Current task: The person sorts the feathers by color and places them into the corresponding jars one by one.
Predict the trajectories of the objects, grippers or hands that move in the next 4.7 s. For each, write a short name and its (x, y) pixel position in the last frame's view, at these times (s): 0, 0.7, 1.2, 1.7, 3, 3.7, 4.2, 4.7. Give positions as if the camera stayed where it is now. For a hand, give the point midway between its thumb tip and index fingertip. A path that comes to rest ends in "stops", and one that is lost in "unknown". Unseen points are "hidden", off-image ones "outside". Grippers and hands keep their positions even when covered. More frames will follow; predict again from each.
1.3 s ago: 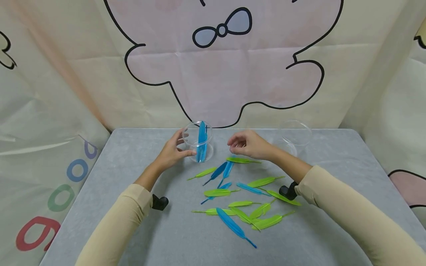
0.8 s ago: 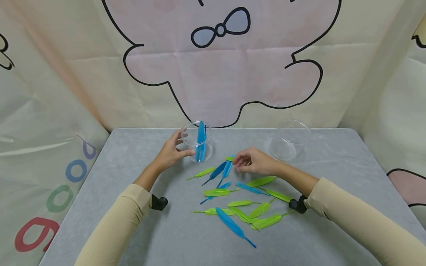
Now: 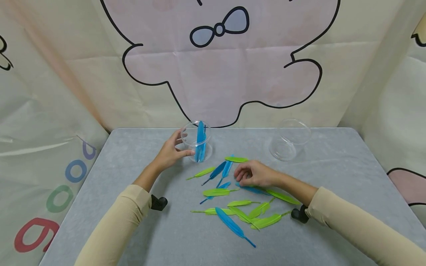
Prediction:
light blue feather: (252, 189) (252, 189) (252, 188) (247, 182) (237, 152) (226, 133) (217, 121) (211, 119)
right hand: (240, 182) (238, 183) (240, 179) (239, 169) (233, 136) (225, 116) (218, 105) (215, 102)

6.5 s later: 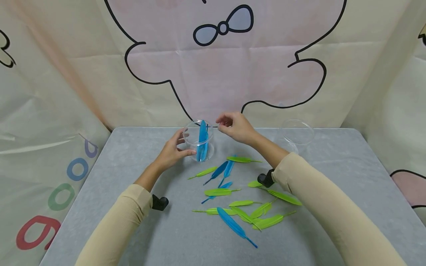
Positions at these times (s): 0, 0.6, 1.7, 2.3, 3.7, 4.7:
blue feather: (229, 169) (229, 169) (229, 169) (229, 170) (228, 146) (224, 126)
right hand: (220, 126) (234, 140) (236, 152) (235, 154) (233, 130) (230, 108)

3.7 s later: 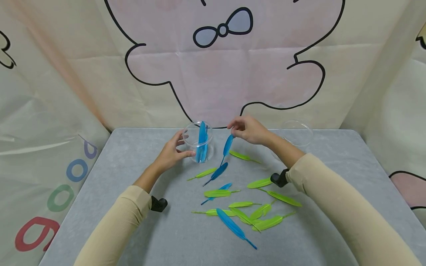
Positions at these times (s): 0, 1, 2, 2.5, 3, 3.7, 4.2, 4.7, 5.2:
blue feather: (228, 147) (224, 127) (212, 113) (207, 124) (205, 137) (206, 141) stops
right hand: (233, 131) (229, 109) (217, 94) (212, 106) (208, 120) (219, 125) (228, 144) (228, 168) (224, 186)

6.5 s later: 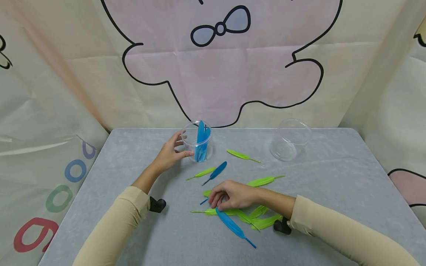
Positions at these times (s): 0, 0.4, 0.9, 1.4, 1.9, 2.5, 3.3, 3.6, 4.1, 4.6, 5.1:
large blue feather: (232, 225) (232, 225) (233, 226) (233, 224) (228, 214) (229, 184) (226, 149) (223, 139) (216, 124) (208, 115) (204, 116)
right hand: (216, 208) (215, 208) (215, 210) (215, 207) (215, 192) (221, 163) (222, 126) (221, 116) (216, 99) (210, 89) (210, 88)

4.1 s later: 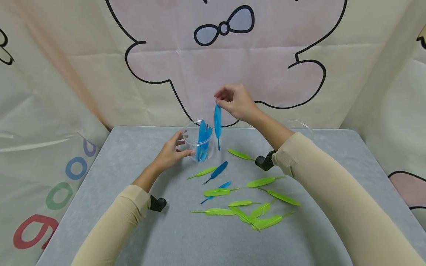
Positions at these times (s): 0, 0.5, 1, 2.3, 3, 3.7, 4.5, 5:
large blue feather: (218, 124) (210, 115) (206, 116) (207, 141) (207, 141) hidden hidden hidden
right hand: (218, 99) (213, 89) (213, 87) (213, 121) (225, 152) (229, 180) stops

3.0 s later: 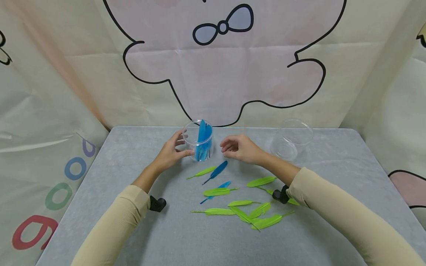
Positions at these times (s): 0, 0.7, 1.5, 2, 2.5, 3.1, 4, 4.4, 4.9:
small blue feather: (220, 189) (220, 189) (220, 189) (220, 189) (220, 188) (222, 179) (221, 155) (222, 143) (219, 129)
green feather: (218, 192) (218, 192) (218, 192) (218, 192) (218, 192) (223, 185) (225, 179) (223, 182) (223, 182)
right hand: (225, 152) (228, 179) (229, 183) (229, 182) (229, 181) (231, 167) (231, 143) (232, 130) (229, 115)

